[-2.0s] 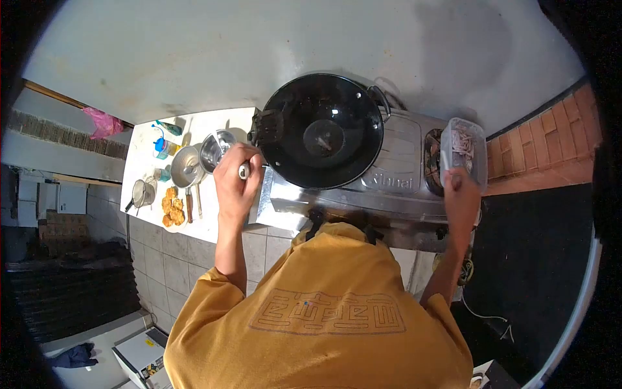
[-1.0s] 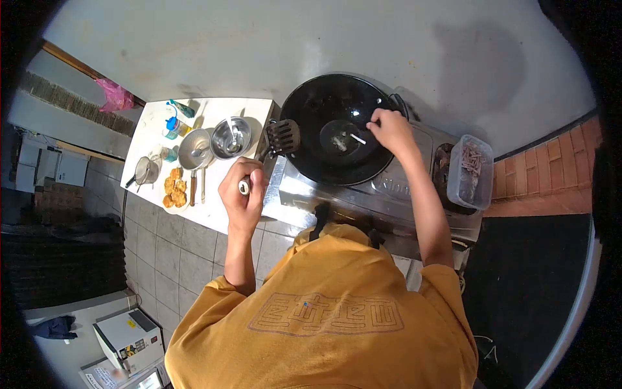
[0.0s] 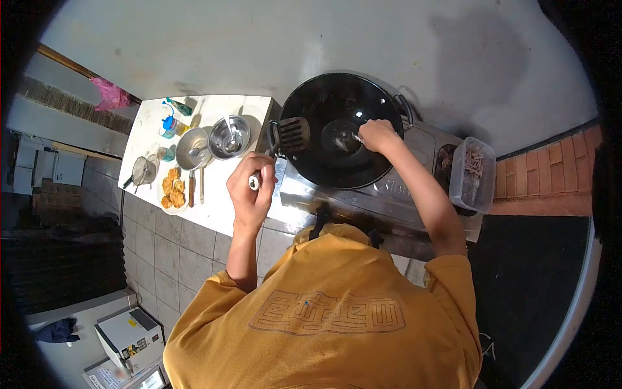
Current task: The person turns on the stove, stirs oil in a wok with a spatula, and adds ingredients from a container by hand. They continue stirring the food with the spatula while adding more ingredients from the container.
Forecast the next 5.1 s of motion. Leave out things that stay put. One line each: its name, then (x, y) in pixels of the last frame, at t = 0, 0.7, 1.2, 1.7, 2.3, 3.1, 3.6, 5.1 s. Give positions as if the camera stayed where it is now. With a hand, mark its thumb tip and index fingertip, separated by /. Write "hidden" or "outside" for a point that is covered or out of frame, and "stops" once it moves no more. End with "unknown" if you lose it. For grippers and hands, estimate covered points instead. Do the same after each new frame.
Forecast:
slotted metal spatula: (273, 151) (281, 148) (330, 136) (329, 149) (374, 135) (407, 154) (436, 180) (432, 193)
black stove knob: hidden hidden hidden hidden hidden (332, 215) hidden (318, 214)
thin pale meat strip: (357, 137) (340, 132) stops
left hand: (266, 162)/(270, 170) (280, 162)/(280, 166) (339, 174)/(335, 171) (344, 203)/(342, 196) (328, 196)/(318, 172) (289, 195)/(288, 196) (335, 221)/(327, 220) (314, 217)/(307, 218)
right hand: (370, 138)/(366, 137) (390, 140)/(397, 141) (340, 169)/(338, 135) (333, 186)/(326, 160) (369, 150)/(378, 141) (433, 152)/(427, 156) (438, 178)/(435, 178) (431, 197)/(434, 193)

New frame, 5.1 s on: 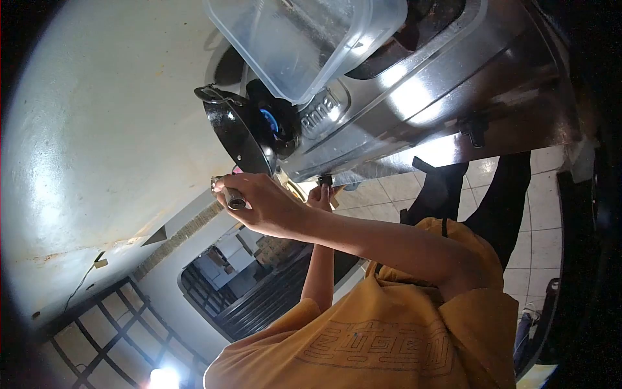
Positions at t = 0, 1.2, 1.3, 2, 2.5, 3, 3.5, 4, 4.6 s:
slotted metal spatula: (227, 194) (231, 192) (231, 191) (217, 213) (195, 175) (191, 166) (197, 162) (188, 168) (191, 213)
left hand: (324, 185)/(325, 186) (323, 184)/(323, 186) (324, 183)/(326, 187) (311, 210)/(314, 209) (267, 209)/(276, 208) (263, 199)/(272, 197) (269, 199)/(276, 197) (262, 204)/(269, 204) (209, 238)/(193, 234)
right hand: (226, 205)/(227, 194) (225, 200)/(226, 193) (224, 198)/(226, 192) (220, 212)/(220, 209) (183, 175)/(192, 168) (183, 166)/(188, 161) (185, 161)/(191, 153) (180, 169)/(183, 162) (206, 214)/(192, 207)

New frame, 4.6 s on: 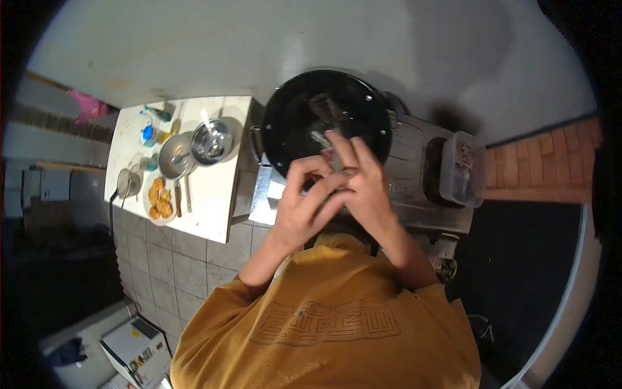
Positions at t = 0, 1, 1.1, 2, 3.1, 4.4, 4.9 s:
slotted metal spatula: (333, 141) (374, 132) (377, 135) (329, 143) (320, 160) (275, 163) (299, 155)
left hand: (351, 200)/(345, 173) (371, 160)/(386, 140) (375, 159)/(392, 133) (319, 170)/(308, 162) (310, 184)/(300, 176) (273, 184)/(263, 176) (293, 174)/(284, 167)
right hand: (329, 163)/(333, 136) (370, 157)/(366, 133) (369, 159)/(363, 142) (463, 154)/(458, 148) (462, 155)/(458, 149) (353, 128)/(350, 127) (457, 155)/(456, 149)

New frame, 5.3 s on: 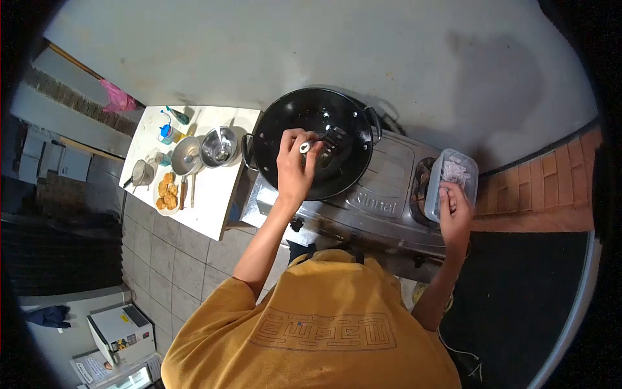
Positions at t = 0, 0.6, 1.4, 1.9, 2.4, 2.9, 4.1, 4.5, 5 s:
slotted metal spatula: (319, 142) (302, 138) (272, 152) (275, 160) (273, 164) (269, 163) (216, 139) (223, 139) (247, 137)
thin pale meat strip: hidden hidden hidden hidden hidden (458, 189) (284, 139) (262, 132) hidden
left hand: (319, 144)/(315, 137) (292, 142)/(292, 139) (247, 165)/(249, 162) (244, 176)/(248, 171) (244, 180)/(247, 176) (239, 179)/(243, 174) (200, 154)/(208, 150) (207, 155)/(213, 151) (226, 145)/(231, 143)
right hand: (446, 191)/(445, 186) (470, 192)/(469, 187) (458, 187)/(460, 182) (442, 180)/(446, 177) (442, 176)/(445, 176) (453, 192)/(457, 194) (312, 136)/(305, 133) (330, 109)/(333, 105) (452, 178)/(455, 174)

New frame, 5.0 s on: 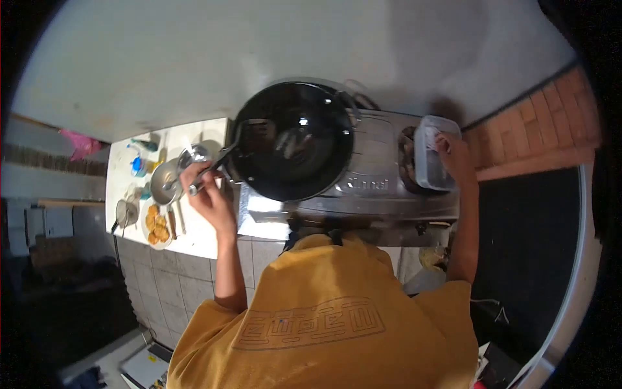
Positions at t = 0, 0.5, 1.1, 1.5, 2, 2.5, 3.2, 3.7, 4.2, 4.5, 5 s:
slotted metal spatula: (226, 156) (261, 157) (267, 159) (262, 160) (258, 161) (249, 170) (224, 182) (241, 172) (287, 166) stops
thin pale meat strip: hidden hidden hidden hidden hidden (439, 131) (297, 159) (293, 163) hidden hidden hidden
left hand: (207, 171)/(211, 166) (239, 181)/(238, 174) (246, 186)/(242, 179) (240, 188)/(237, 180) (234, 189)/(234, 181) (233, 192)/(233, 185) (213, 206)/(213, 199) (229, 194)/(230, 187) (277, 177)/(277, 171) (276, 182)/(275, 176) (274, 184)/(272, 179)
right hand: (438, 145)/(440, 140) (438, 150)/(436, 145) (431, 142)/(430, 137) (430, 143)/(433, 141) (430, 144)/(431, 142) (440, 136)/(442, 132) (308, 145)/(307, 142) (433, 152)/(437, 150) (452, 167)/(452, 168) (437, 155)/(436, 150) (433, 148)/(428, 144)

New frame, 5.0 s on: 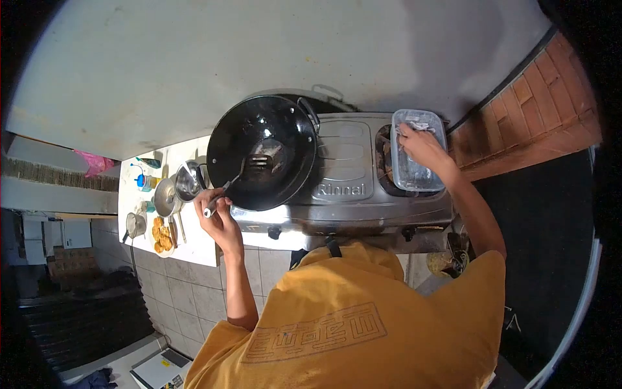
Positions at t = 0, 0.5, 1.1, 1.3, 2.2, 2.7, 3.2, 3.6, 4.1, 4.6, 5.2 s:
slotted metal spatula: (236, 178) (230, 173) (213, 173) (206, 176) (189, 187) (198, 186) (185, 178) (188, 174) (230, 171) (218, 164) (204, 163)
thin pale meat strip: hidden hidden (397, 122) (294, 129) hidden hidden hidden hidden hidden hidden hidden
left hand: (219, 196)/(221, 191) (216, 190)/(218, 185) (197, 195)/(202, 191) (192, 198)/(197, 193) (182, 210)/(187, 202) (187, 204)/(191, 197) (169, 200)/(176, 193) (169, 194)/(176, 188) (210, 196)/(210, 187) (196, 188)/(197, 182) (180, 188)/(184, 184)
right hand: (410, 146)/(405, 141) (407, 145)/(405, 139) (391, 124)/(394, 119) (297, 132)/(303, 127) (304, 114)/(306, 108) (416, 168)/(419, 168) (413, 171)/(416, 158) (410, 163)/(412, 156) (405, 140)/(405, 138) (403, 141)/(401, 130) (407, 140)/(398, 131)

